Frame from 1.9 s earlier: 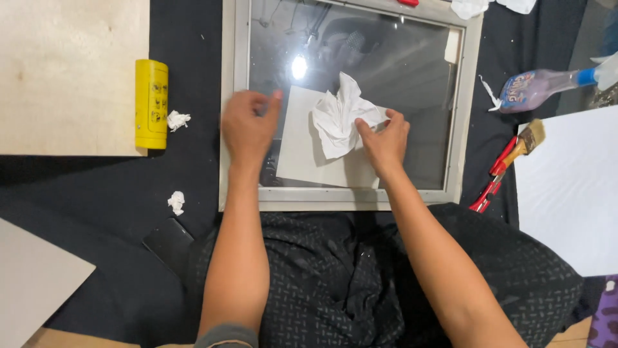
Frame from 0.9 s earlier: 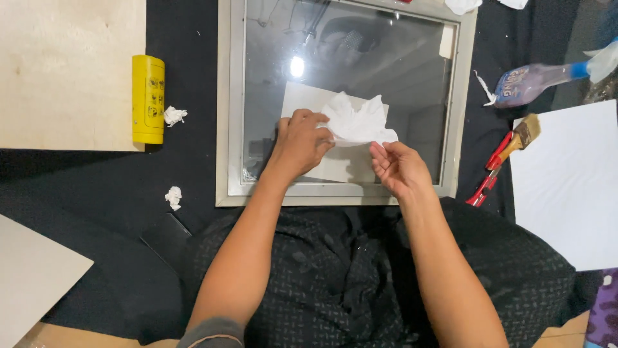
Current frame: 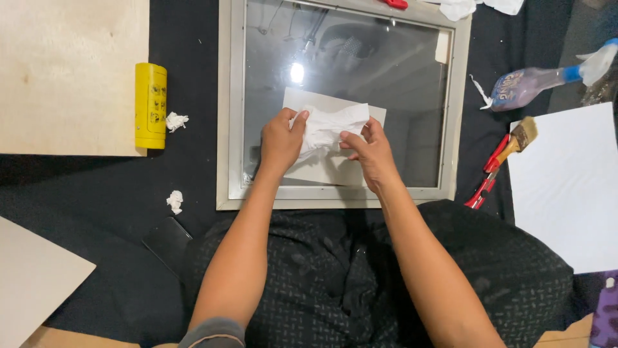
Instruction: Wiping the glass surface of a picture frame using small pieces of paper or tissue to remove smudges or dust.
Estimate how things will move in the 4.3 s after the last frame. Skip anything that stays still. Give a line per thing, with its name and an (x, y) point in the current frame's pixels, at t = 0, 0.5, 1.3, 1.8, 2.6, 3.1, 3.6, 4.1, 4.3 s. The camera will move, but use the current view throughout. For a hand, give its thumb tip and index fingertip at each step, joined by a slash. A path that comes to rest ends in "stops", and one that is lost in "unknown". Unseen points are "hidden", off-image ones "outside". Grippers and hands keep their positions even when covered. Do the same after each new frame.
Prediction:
white tissue: (330, 128) (322, 121) (286, 109) (432, 85) (285, 88) (448, 40) (274, 15) (285, 82) (281, 17)
left hand: (303, 112)/(301, 122) (268, 96)/(242, 83) (242, 99)/(218, 89) (244, 97)/(220, 88) stops
right hand: (343, 133)/(355, 120) (335, 132)/(349, 114) (268, 141)/(281, 110) (398, 85)/(417, 77) (281, 114)/(288, 90) (424, 43)/(438, 32) (263, 38)/(260, 13) (284, 114)/(274, 89) (273, 49)/(270, 26)

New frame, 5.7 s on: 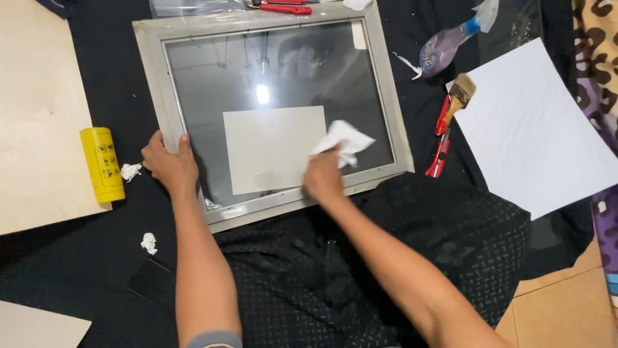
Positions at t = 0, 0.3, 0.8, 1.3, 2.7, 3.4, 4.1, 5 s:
white tissue: (343, 142) (248, 166) (311, 152) (295, 133) (314, 184) (299, 154) (294, 158) (291, 144)
left hand: (183, 137)/(160, 134) (180, 138)/(158, 136) (235, 149)/(213, 112) (273, 153)/(272, 144) (268, 158)/(282, 151) (297, 159)/(296, 158) (261, 133)/(298, 158) (285, 150)/(279, 145)
right hand: (307, 170)/(314, 160) (269, 185)/(261, 164) (329, 140)/(316, 140) (316, 142)/(311, 131) (317, 154)/(330, 163) (295, 149)/(294, 141) (301, 152)/(302, 159) (300, 143)/(299, 138)

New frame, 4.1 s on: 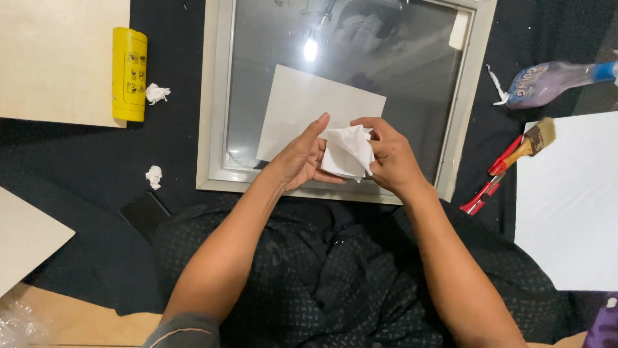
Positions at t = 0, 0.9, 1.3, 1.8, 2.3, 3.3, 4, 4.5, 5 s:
white tissue: (348, 152) (350, 134) (353, 131) (348, 128) (345, 154) (294, 136) (233, 151) (237, 153) (231, 151)
left hand: (327, 113)/(351, 152) (342, 140)/(336, 130) (341, 150)/(344, 117) (342, 143)/(337, 138) (342, 148)/(332, 149) (225, 103)/(201, 92) (221, 105)/(200, 94) (214, 108)/(199, 91) (216, 106)/(197, 89)
right hand: (357, 147)/(354, 154) (358, 135)/(359, 130) (360, 141)/(358, 130) (357, 148)/(357, 141) (342, 160)/(342, 145) (296, 151)/(300, 157) (255, 159)/(244, 155) (256, 164)/(252, 168) (255, 153)/(247, 157)

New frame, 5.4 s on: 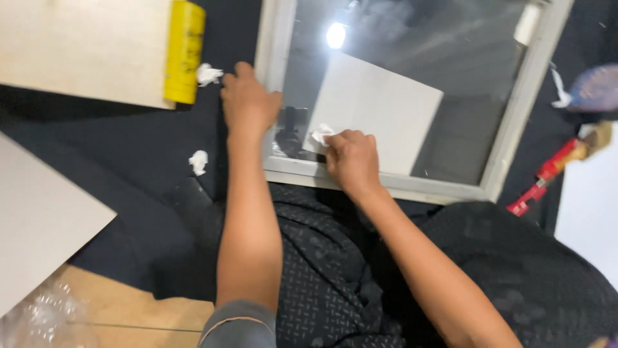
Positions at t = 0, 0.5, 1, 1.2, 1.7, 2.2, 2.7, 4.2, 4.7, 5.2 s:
white tissue: (322, 135) (315, 129) (539, 142) (586, 132) (480, 152) (477, 156) (539, 143) hidden hidden hidden
wooden paintbrush with red tip: (579, 150) (579, 150) (579, 150) (579, 150) (579, 150) (579, 150) (579, 150) (592, 164) (560, 173) (540, 176)
left hand: (274, 95)/(249, 79) (275, 96)/(248, 77) (276, 94)/(246, 81) (277, 87)/(244, 71) (281, 69)/(254, 66) (277, 72)/(252, 64) (295, 65)/(268, 60) (598, 163)/(600, 151) (573, 184)/(556, 178) (548, 158)/(534, 155)
right hand: (338, 150)/(331, 144) (330, 147)/(327, 148) (547, 154)/(540, 153) (593, 142)/(590, 142) (485, 157)/(481, 155) (471, 167)/(468, 165) (542, 150)/(540, 150) unknown

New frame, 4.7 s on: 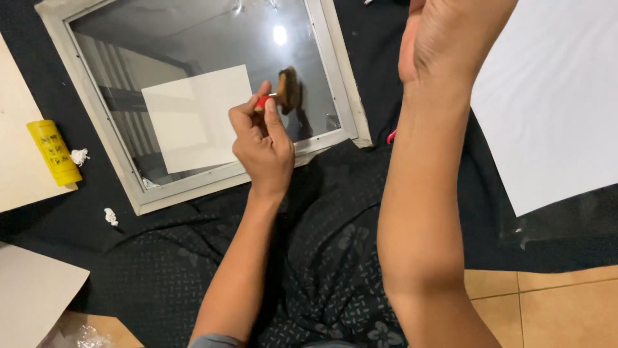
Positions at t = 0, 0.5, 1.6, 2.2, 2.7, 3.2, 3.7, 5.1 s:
white tissue: hidden hidden (308, 113) (323, 107) (331, 86) (143, 155) (189, 133) (235, 126)
wooden paintbrush with red tip: (280, 95) (385, 84) (415, 105) stops
left hand: (273, 104)/(268, 105) (351, 68)/(351, 71) (80, 121)/(51, 109) (119, 120)/(94, 121) (113, 123)/(93, 123) stops

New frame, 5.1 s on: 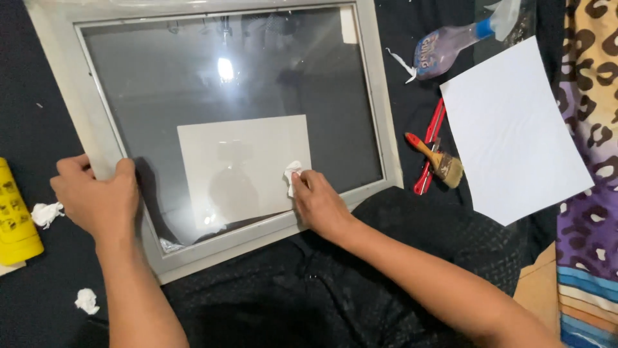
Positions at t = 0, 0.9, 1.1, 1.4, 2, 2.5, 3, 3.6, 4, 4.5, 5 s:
white tissue: (293, 174) (288, 166) (258, 175) (301, 136) (203, 166) (168, 145) (369, 91) (253, 99) (225, 98) (361, 57) (171, 99)
left hand: (122, 167)/(94, 165) (126, 157)/(85, 154) (128, 161)/(84, 154) (123, 165)/(85, 155) (118, 143)/(72, 137) (101, 144)/(81, 136) (125, 146)/(78, 137) (117, 147)/(80, 140) (122, 149)/(84, 139) (121, 151)/(81, 140) (117, 153)/(77, 141)
right hand: (299, 194)/(295, 177) (293, 172)/(292, 171) (265, 181)/(260, 180) (310, 149)/(308, 149) (223, 174)/(221, 173) (184, 155)/(185, 156) (363, 98)/(363, 97) (262, 116)/(260, 114) (235, 115)/(231, 115) (354, 68)/(355, 67) (190, 115)/(189, 113)

